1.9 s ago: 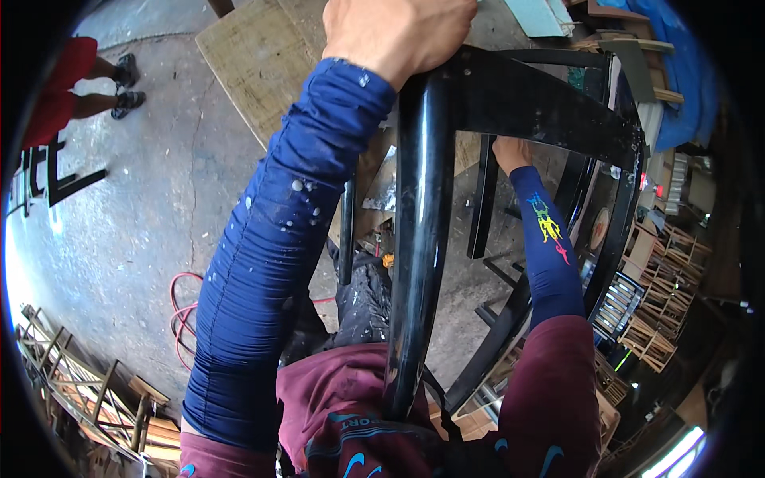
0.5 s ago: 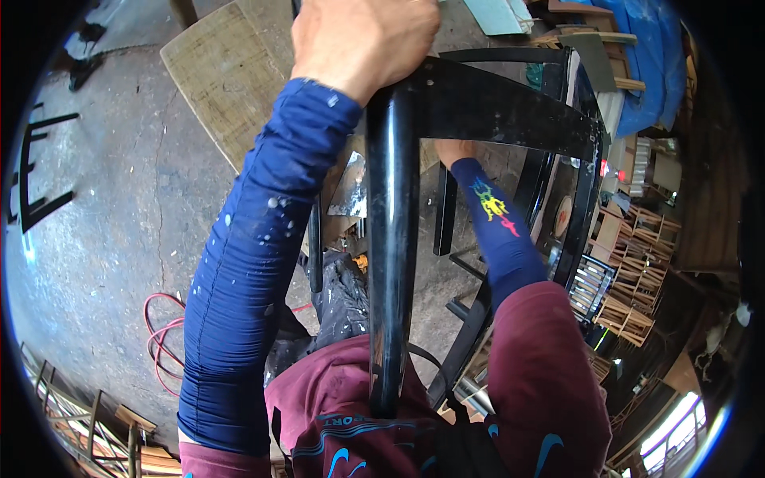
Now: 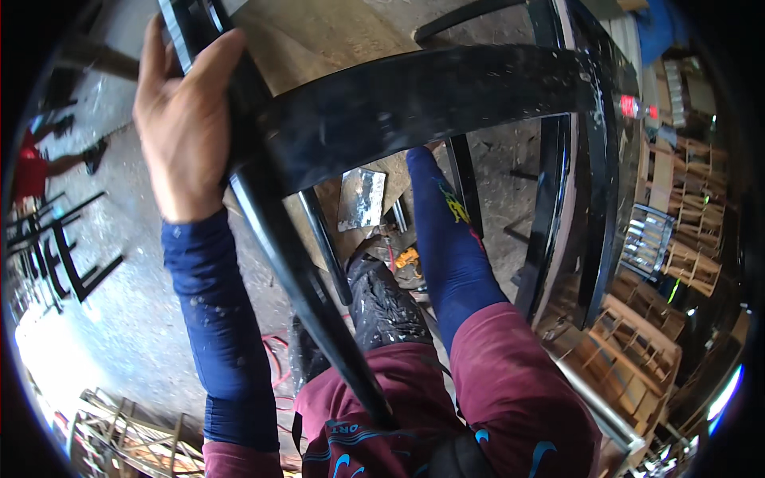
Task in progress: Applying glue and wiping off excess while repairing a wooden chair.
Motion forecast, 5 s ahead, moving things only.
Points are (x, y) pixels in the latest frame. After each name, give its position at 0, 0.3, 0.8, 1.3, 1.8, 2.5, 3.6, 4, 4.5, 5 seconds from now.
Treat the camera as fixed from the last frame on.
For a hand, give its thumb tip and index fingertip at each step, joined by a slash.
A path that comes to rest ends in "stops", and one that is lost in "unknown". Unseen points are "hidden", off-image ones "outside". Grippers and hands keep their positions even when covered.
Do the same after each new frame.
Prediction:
black wooden chair: (371, 131) (376, 110) (376, 104) (286, 223) (307, 278) (312, 302) (293, 182) (340, 166) (329, 150) (337, 115)
left hand: (233, 42)/(182, 10) (201, 45)/(177, 12) (213, 47)/(197, 16) (358, 340)/(252, 256) (414, 406)/(343, 364) (415, 412)/(348, 354) (406, 389)/(341, 345) (407, 384)/(348, 342) (395, 382)/(352, 344) (373, 359)/(301, 329)
right hand: (410, 94)/(423, 91) (417, 104)/(410, 110) (425, 126)/(431, 131) (420, 76)/(412, 65) (442, 79)/(438, 76) (446, 87)/(445, 80) (438, 92)/(441, 88) (437, 103)/(440, 98) (437, 107)/(439, 101) (411, 91)/(413, 96)

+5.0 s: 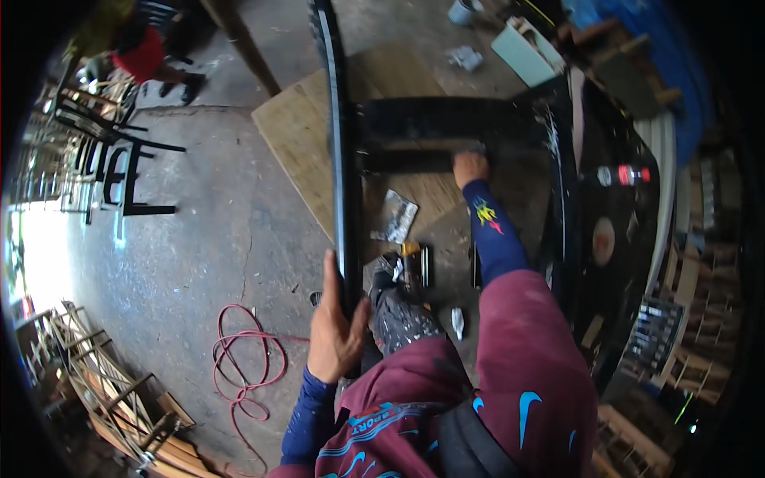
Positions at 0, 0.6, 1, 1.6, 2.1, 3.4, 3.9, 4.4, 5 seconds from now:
black wooden chair: (400, 131) (428, 138) (429, 144) (424, 140) (399, 137) (381, 155) (385, 158) (392, 140) (385, 164)
left hand: (367, 303)/(328, 254) (357, 191)/(329, 139) (360, 196)/(328, 144) (371, 185)/(334, 139) (372, 309)/(336, 254) (376, 309)/(333, 274) (384, 319)/(346, 262) stops
right hand: (460, 161)/(461, 166) (463, 175)/(462, 180) (460, 172)/(456, 176) (452, 172)/(451, 167) (491, 149)/(496, 140) (475, 155)/(477, 152) (471, 160)/(476, 159) (474, 152)/(459, 160) (471, 145)/(485, 142)

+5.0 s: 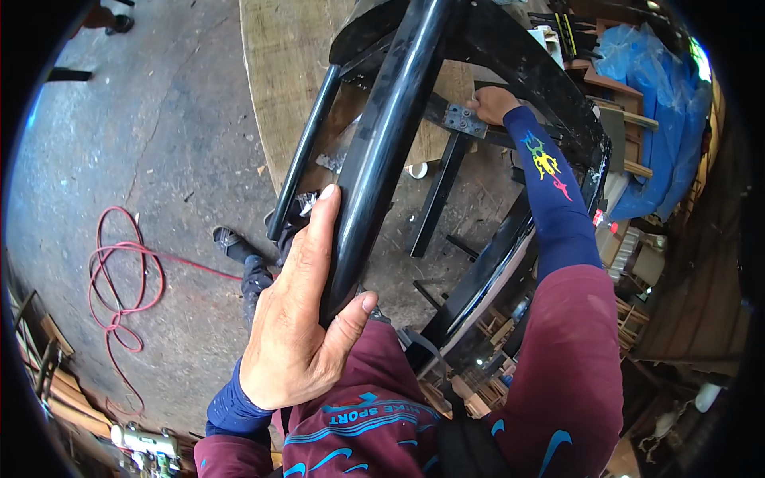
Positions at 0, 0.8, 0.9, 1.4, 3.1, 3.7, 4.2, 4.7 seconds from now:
black wooden chair: (424, 66) (448, 67) (437, 65) (432, 61) (525, 64) (469, 64) (435, 61) (435, 61)
small white glue bottle: hidden hidden hidden hidden hidden hidden (381, 144) (367, 152)
left hand: (368, 298)/(326, 197) (383, 319)/(332, 203) (381, 322)/(330, 207) (401, 330)/(317, 212) (443, 78)/outside outside (364, 165)/(367, 144) (371, 168)/(367, 160)
right hand: (467, 98)/(481, 103) (468, 109)/(472, 110) (470, 108)/(470, 105) (462, 111)/(460, 107) (429, 125)/(432, 119) (443, 106)/(443, 103) (385, 139)/(411, 154) (393, 153)/(385, 151)

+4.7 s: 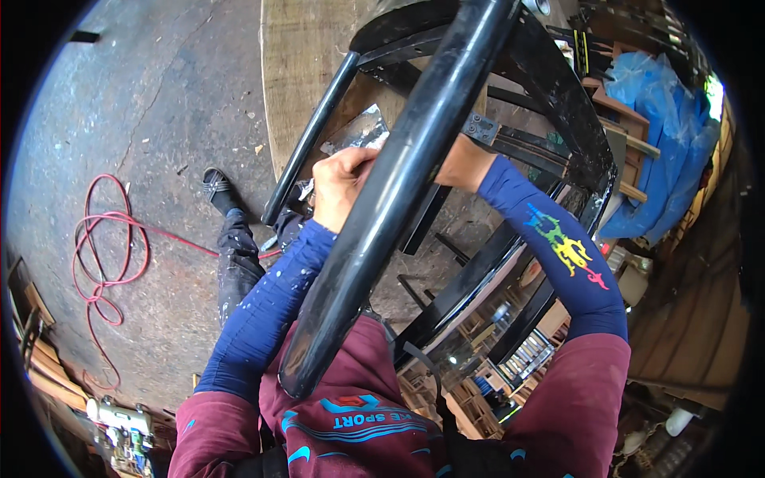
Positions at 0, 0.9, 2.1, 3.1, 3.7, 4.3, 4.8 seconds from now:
black wooden chair: (460, 78) (421, 120) (461, 113) (442, 97) (430, 110) (426, 124) (432, 125)
left hand: (377, 163)/(374, 153) (358, 370)/(333, 253) (351, 357)/(329, 251) (356, 373)/(337, 256) (359, 372)/(328, 250) (363, 385)/(324, 245) (364, 382)/(324, 241)
right hand: (402, 150)/(394, 147) (493, 111)/(486, 109) (463, 111)/(456, 108) (474, 117)/(476, 118) (484, 117)/(494, 110) (496, 109)/(491, 109) (486, 109)/(484, 113)

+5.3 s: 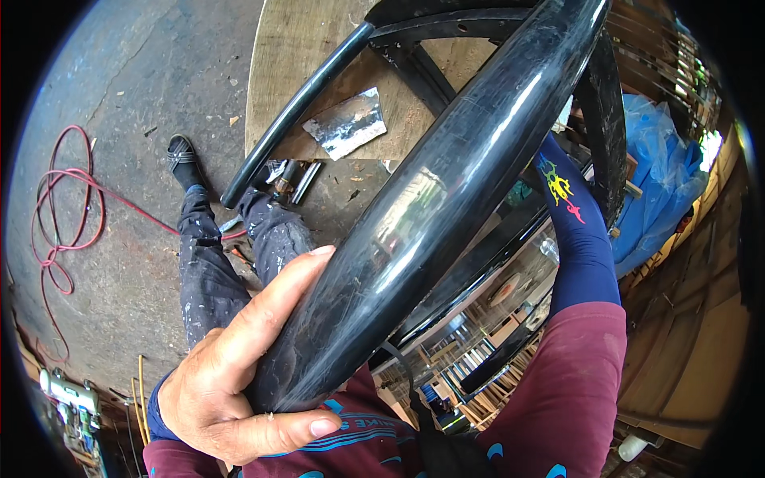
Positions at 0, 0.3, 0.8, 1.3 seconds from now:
black wooden chair: (502, 102) (507, 102) (540, 75) (577, 163)
left hand: (341, 428)/(305, 253) (341, 427)/(311, 259) (273, 418)/(247, 219) (631, 132)/(630, 118)
right hand: (485, 119)/(486, 120) (471, 119)/(471, 125) (463, 116)/(443, 114) (456, 107)/(444, 101)

